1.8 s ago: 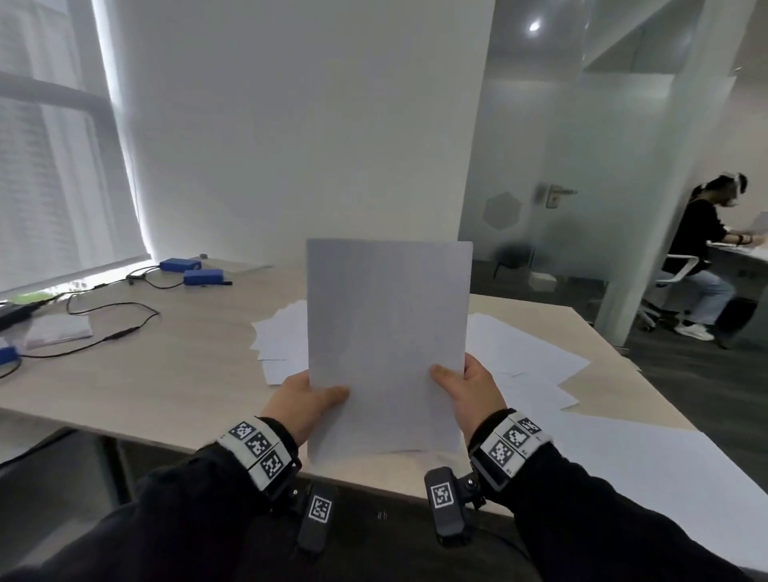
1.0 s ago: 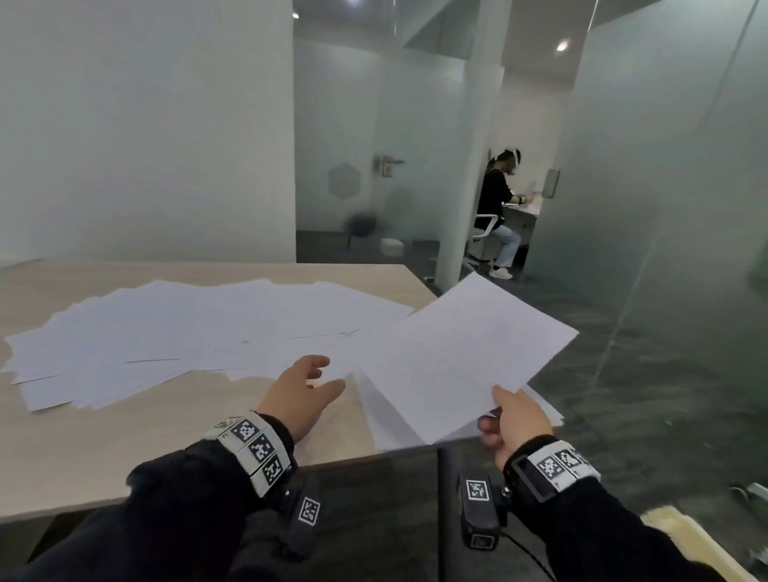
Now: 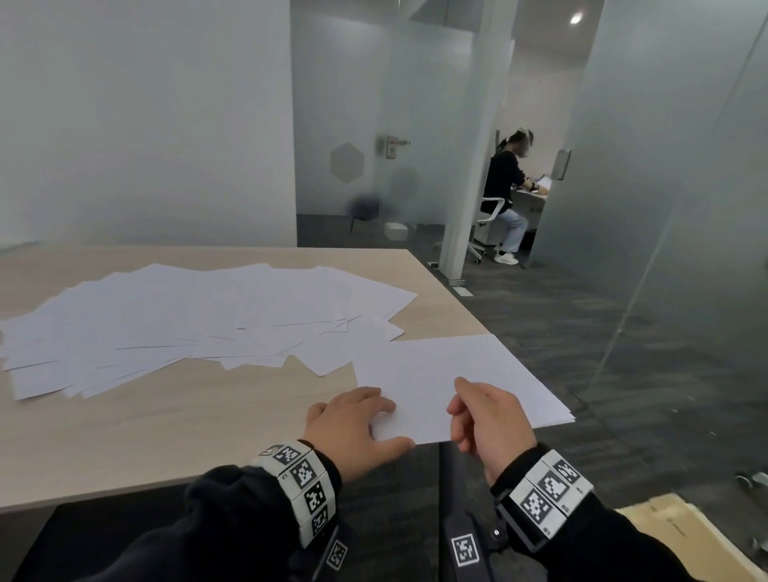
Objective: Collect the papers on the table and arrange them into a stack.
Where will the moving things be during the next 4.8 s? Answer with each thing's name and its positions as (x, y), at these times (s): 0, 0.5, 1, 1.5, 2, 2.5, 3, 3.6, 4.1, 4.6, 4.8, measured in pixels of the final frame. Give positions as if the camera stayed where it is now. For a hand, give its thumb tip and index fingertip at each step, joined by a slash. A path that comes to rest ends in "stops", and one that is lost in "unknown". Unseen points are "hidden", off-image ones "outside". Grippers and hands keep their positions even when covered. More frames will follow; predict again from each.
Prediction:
sheaf of white paper: hidden hidden (289, 285) (289, 285) (270, 282) (284, 290) (304, 207) (343, 258) (319, 271) (300, 261) (285, 234)
left hand: (414, 437)/(398, 406) (272, 302)/(276, 303) (238, 294)/(248, 283) (260, 319)/(260, 333) (261, 317)/(261, 332) (259, 315)/(261, 328) (262, 310)/(260, 304) (241, 261)/(260, 274) (249, 302)/(251, 297) (224, 265)/(227, 263) (208, 249)/(212, 246)
right hand: (460, 382)/(453, 412) (391, 301)/(387, 308) (386, 279)/(394, 296) (351, 281)/(365, 291) (324, 280)/(336, 290) (324, 290)/(342, 279) (345, 223)/(349, 225) (385, 269)/(386, 266) (366, 297)/(360, 287) (347, 275)/(345, 274) (335, 269)/(334, 266)

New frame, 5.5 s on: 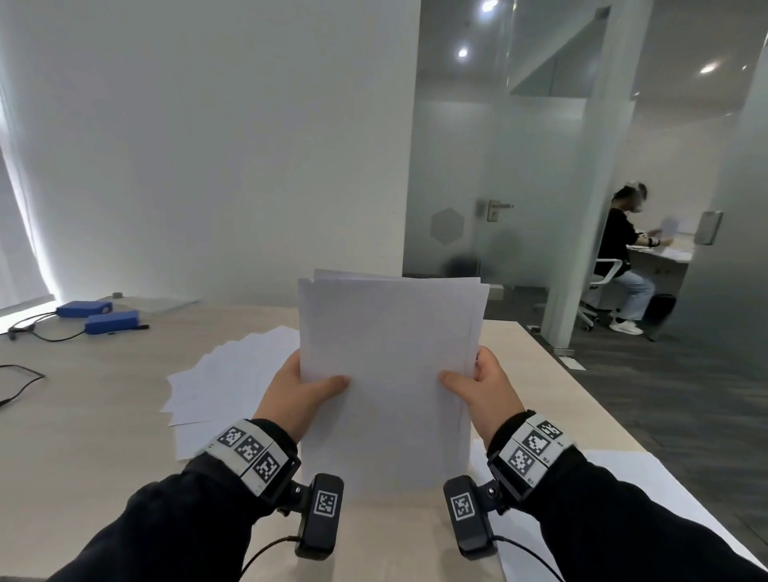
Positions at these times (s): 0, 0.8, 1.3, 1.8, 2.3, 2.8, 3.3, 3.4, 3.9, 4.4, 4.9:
sheaf of white paper: (390, 384) (410, 363) (595, 352) (580, 506) (559, 491) stops
left hand: (349, 380)/(338, 354) (363, 396)/(366, 381) (512, 524)/(494, 480) (513, 556)/(501, 501) (408, 427)/(407, 408) (307, 374)/(305, 360) (339, 392)/(344, 389) (341, 395)/(346, 397) (345, 395)/(349, 390) stops
right hand: (443, 375)/(448, 355) (468, 391)/(459, 376) (704, 413)/(671, 388) outside/(604, 530) (548, 443)/(541, 445) (459, 373)/(464, 381) (446, 361)/(457, 376) (441, 361)/(453, 375) (427, 360)/(439, 367) (422, 367)/(445, 346) (428, 367)/(448, 356)

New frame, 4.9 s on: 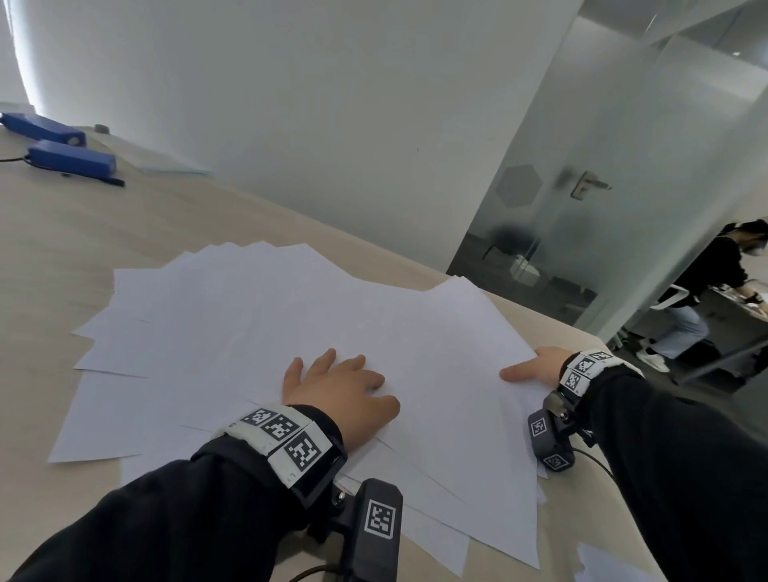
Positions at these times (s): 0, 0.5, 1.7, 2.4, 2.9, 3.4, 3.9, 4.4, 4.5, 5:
sheaf of white paper: (456, 402) (464, 401) (456, 425) (636, 373) (706, 507) (620, 566) (507, 526) outside outside (568, 525)
left hand: (389, 397)/(388, 378) (388, 397)/(388, 375) (386, 391)/(384, 349) (389, 375)/(385, 353) (561, 432)/(518, 453) (474, 477)/(473, 462) (370, 462)/(354, 462) outside/(374, 554) outside/(391, 575) (447, 531)/(437, 470)
right hand: (500, 377)/(526, 368) (521, 370)/(539, 357) (509, 387)/(509, 373) (755, 397)/(766, 390) outside outside outside outside outside outside

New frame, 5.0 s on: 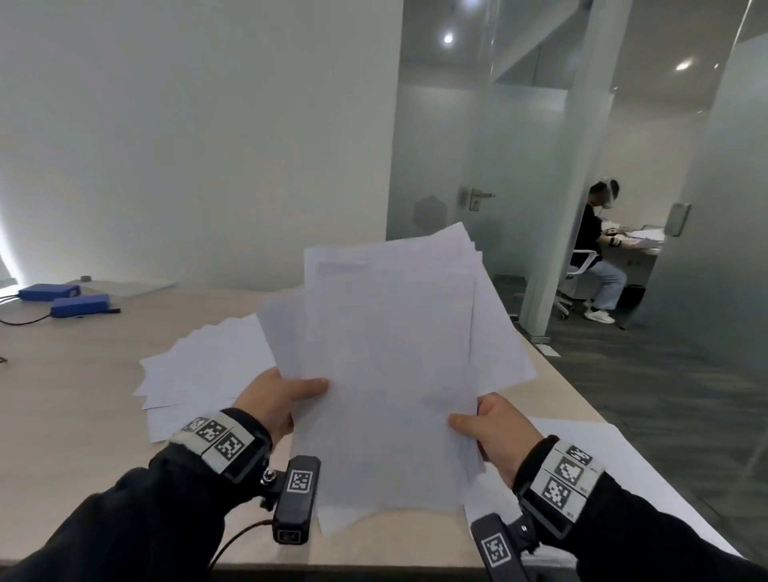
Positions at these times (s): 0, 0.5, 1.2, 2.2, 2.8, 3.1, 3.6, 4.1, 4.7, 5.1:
sheaf of white paper: (390, 378) (367, 345) (373, 371) (372, 363) (364, 364) (362, 374) (352, 411) (373, 367) (370, 374) (366, 377)
left hand: (329, 387)/(327, 373) (312, 360)/(312, 348) (300, 369)/(301, 359) (304, 376)/(302, 352) (299, 362)/(301, 341) (301, 361)/(302, 351) (308, 398)/(301, 370) (320, 363)/(322, 356) (322, 373)/(316, 354) (315, 386)/(312, 364)
right hand: (448, 419)/(443, 416) (484, 301)/(467, 318) (541, 280)/(532, 294) (422, 345)/(439, 313) (421, 333)/(432, 302) (408, 371)/(411, 351) (402, 402)/(415, 368) (431, 362)/(440, 344) (430, 378)/(434, 357) (426, 391)/(428, 372)

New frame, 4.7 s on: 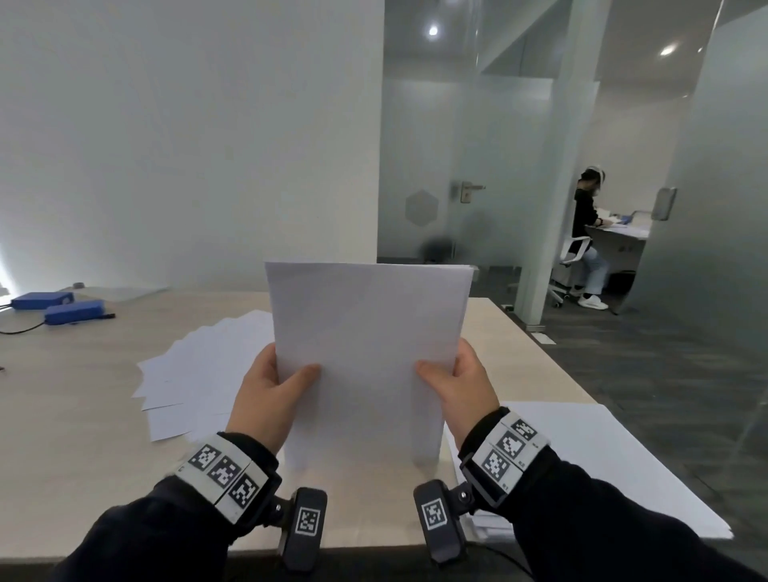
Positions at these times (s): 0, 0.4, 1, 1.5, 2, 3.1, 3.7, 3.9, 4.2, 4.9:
sheaf of white paper: (366, 366) (363, 369) (442, 407) (580, 439) (552, 457) (531, 432) stops
sheaf of white paper: hidden hidden hidden (343, 364) (343, 364) (343, 364) (343, 364) (343, 364) (332, 367) (320, 377)
left hand: (317, 364)/(309, 346) (310, 377)/(307, 356) (378, 387)/(388, 375) (508, 478)/(481, 428) (532, 531)/(499, 460) (235, 385)/(234, 375) (233, 388)/(246, 377) (253, 391)/(244, 370) (265, 398)/(259, 377) (270, 398)/(262, 372)
right hand: (422, 364)/(425, 344) (418, 377)/(420, 359) (504, 424)/(499, 434) (623, 478)/(613, 476) (596, 477)/(585, 504) (393, 390)/(387, 390) (378, 375)/(376, 369) (376, 371)/(387, 361) (361, 370)/(382, 358) (357, 370)/(373, 366)

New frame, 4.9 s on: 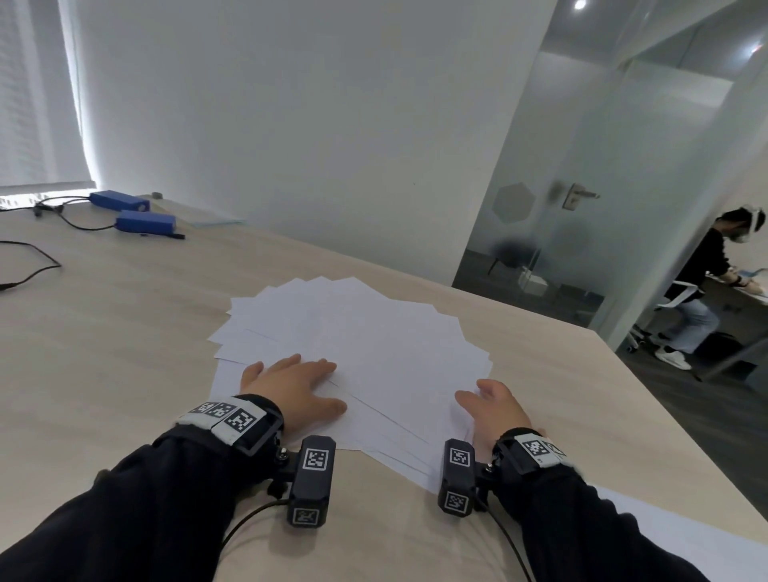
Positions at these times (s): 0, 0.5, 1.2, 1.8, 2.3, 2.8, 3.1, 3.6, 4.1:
sheaf of white paper: (402, 384) (403, 391) (411, 402) (435, 410) (504, 343) (544, 354) (541, 348) (520, 345) (501, 412)
left hand: (342, 399)/(334, 357) (343, 397)/(339, 354) (349, 397)/(348, 360) (342, 390)/(345, 362) (335, 358)/(343, 349) (367, 341)/(371, 339) (349, 323)/(361, 313) (462, 364)/(424, 327) (449, 380)/(432, 346)
right hand: (454, 393)/(467, 388) (447, 396)/(467, 381) (451, 401)/(461, 410) (476, 434)/(474, 444) (631, 394)/(615, 406) (676, 428)/(653, 427) (682, 432)/(660, 429) (599, 434)/(583, 431) (563, 455)/(566, 426)

